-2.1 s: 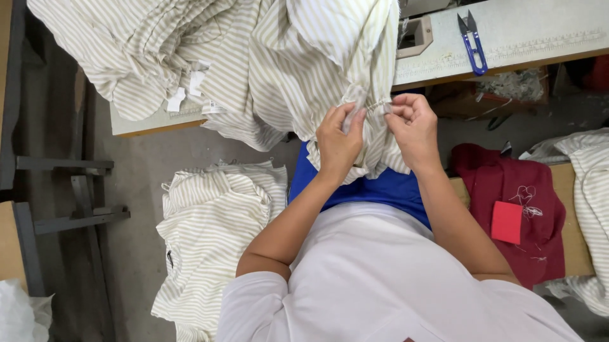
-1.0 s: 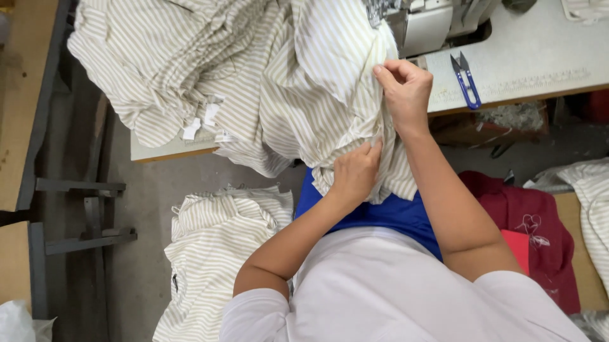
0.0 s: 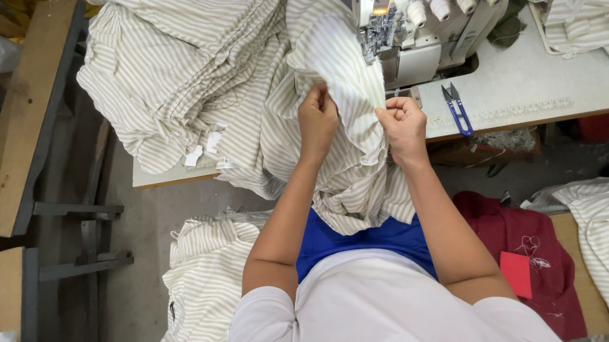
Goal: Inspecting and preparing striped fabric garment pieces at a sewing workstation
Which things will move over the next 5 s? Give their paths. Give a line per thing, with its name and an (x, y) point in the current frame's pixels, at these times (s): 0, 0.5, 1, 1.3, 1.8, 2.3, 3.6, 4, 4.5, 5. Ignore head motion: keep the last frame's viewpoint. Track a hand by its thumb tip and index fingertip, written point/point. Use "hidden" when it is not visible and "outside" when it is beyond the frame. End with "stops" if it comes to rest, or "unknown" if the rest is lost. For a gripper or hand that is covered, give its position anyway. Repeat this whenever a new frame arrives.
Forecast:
beige and white striped garment: (341, 119) (344, 109) (341, 108) (344, 112) (336, 110) (343, 114) (336, 129) (332, 130) (335, 124) (336, 127)
left hand: (326, 91)/(335, 84) (324, 84)/(329, 66) (316, 71)/(318, 63) (325, 86)/(324, 79) (340, 86)/(349, 75) (336, 91)/(337, 86) (310, 147)/(306, 146) (265, 85)/(265, 85) (378, 156)/(356, 144) (374, 173)/(374, 174)
right hand: (379, 110)/(385, 107) (381, 108)/(381, 108) (376, 101)/(378, 106) (375, 99)/(375, 103) (377, 98)/(378, 99) (379, 98)/(380, 98) (388, 148)/(386, 146) (368, 205)/(362, 199) (389, 203)/(386, 196) (377, 148)/(382, 140)

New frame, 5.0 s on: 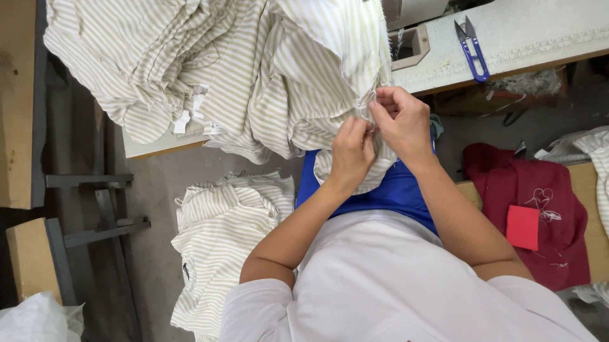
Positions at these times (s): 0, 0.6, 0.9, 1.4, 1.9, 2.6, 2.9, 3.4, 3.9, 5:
beige and white striped garment: (325, 81) (325, 77) (318, 80) (311, 81) (309, 81) (307, 82) (306, 78) (305, 70) (309, 68) (312, 70)
left hand: (370, 131)/(370, 133) (367, 108)/(356, 114) (356, 102)/(354, 94) (353, 98)/(357, 91) (353, 95)/(357, 90) (355, 98)/(363, 94) (368, 105)/(358, 94) (353, 102)/(357, 101) (351, 101)/(359, 107) (356, 100)/(364, 100)
right hand: (373, 103)/(377, 93) (381, 94)/(385, 85) (370, 97)/(370, 94) (365, 97)/(364, 97) (365, 95)/(365, 97) (367, 97)/(366, 97) (377, 96)/(363, 97) (347, 84)/(346, 83) (370, 62)/(373, 52) (363, 55)/(366, 52)

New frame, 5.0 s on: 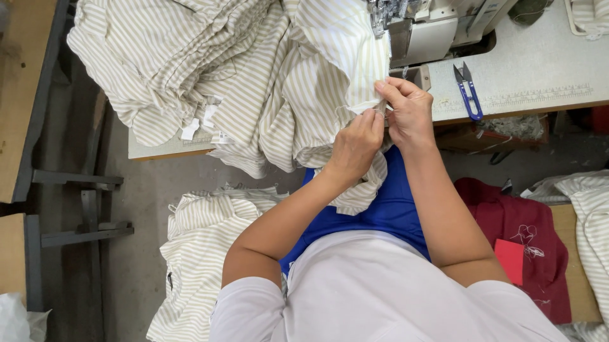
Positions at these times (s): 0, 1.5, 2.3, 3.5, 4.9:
beige and white striped garment: (328, 90) (332, 88) (348, 99) (348, 95) (357, 80)
left hand: (367, 121)/(374, 122) (375, 123)/(380, 120) (369, 53)/(363, 60) (335, 92)/(335, 84) (341, 41)/(356, 25)
right hand: (376, 82)/(378, 80) (380, 95)/(380, 100) (381, 95)/(381, 99) (389, 94)/(385, 94) (386, 52)/(393, 56)

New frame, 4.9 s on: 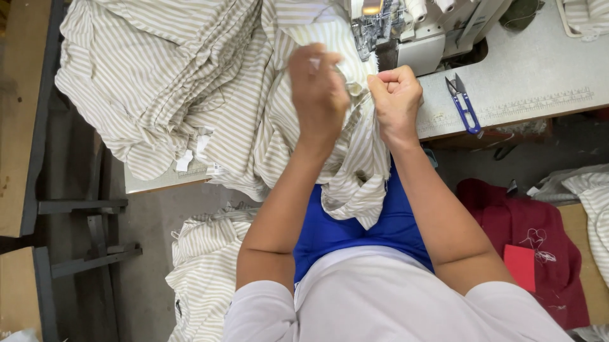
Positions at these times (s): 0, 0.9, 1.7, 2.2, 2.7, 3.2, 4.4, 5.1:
beige and white striped garment: (343, 109) (315, 89) (311, 101) (312, 102) (304, 107) (301, 109) (306, 105) (307, 103)
left hand: (323, 74)/(335, 59) (354, 79)/(366, 67) (233, 130)/(232, 127) (265, 75)/(264, 66) (360, 79)/(356, 79) (338, 74)/(339, 73) (364, 84)/(364, 83) (365, 85)/(366, 82)
right hand: (370, 78)/(379, 81) (372, 67)/(378, 69) (359, 153)/(362, 157) (397, 141)/(396, 144) (377, 103)/(374, 110) (420, 67)/(415, 63) (373, 99)/(380, 98) (373, 103)/(376, 113)

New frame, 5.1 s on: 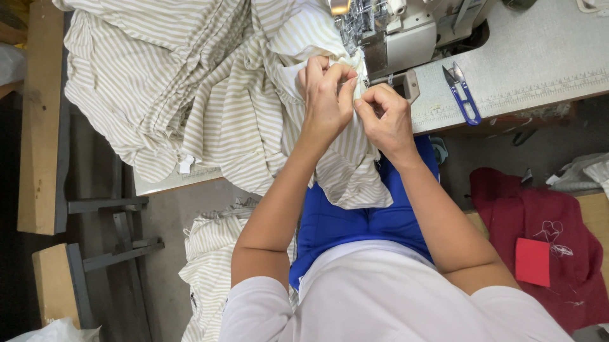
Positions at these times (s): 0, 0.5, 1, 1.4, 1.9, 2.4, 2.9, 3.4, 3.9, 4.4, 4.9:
left hand: (352, 83)/(353, 80) (350, 81)/(356, 80) (352, 81)/(353, 81) (352, 82)/(353, 80) (354, 81)/(351, 81) (348, 81)/(348, 78) (352, 88)/(350, 79) (353, 81)/(326, 58) (353, 88)/(355, 80) (343, 85)/(350, 86) (348, 86)/(353, 86)
right hand: (360, 101)/(364, 112) (340, 132)/(345, 137) (366, 114)/(381, 109) (360, 103)/(366, 106) (358, 102)/(365, 116) stops

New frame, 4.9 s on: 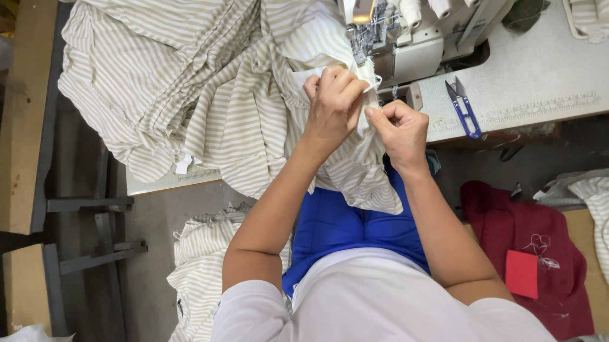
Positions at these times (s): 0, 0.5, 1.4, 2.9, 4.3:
left hand: (359, 94)/(364, 93) (360, 82)/(361, 83) (365, 87)/(367, 82) (291, 148)/(283, 142) (360, 159)/(357, 163)
right hand: (369, 109)/(376, 124) (368, 100)/(382, 122) (368, 90)/(380, 92) (366, 138)/(371, 140) (375, 155)/(392, 170)

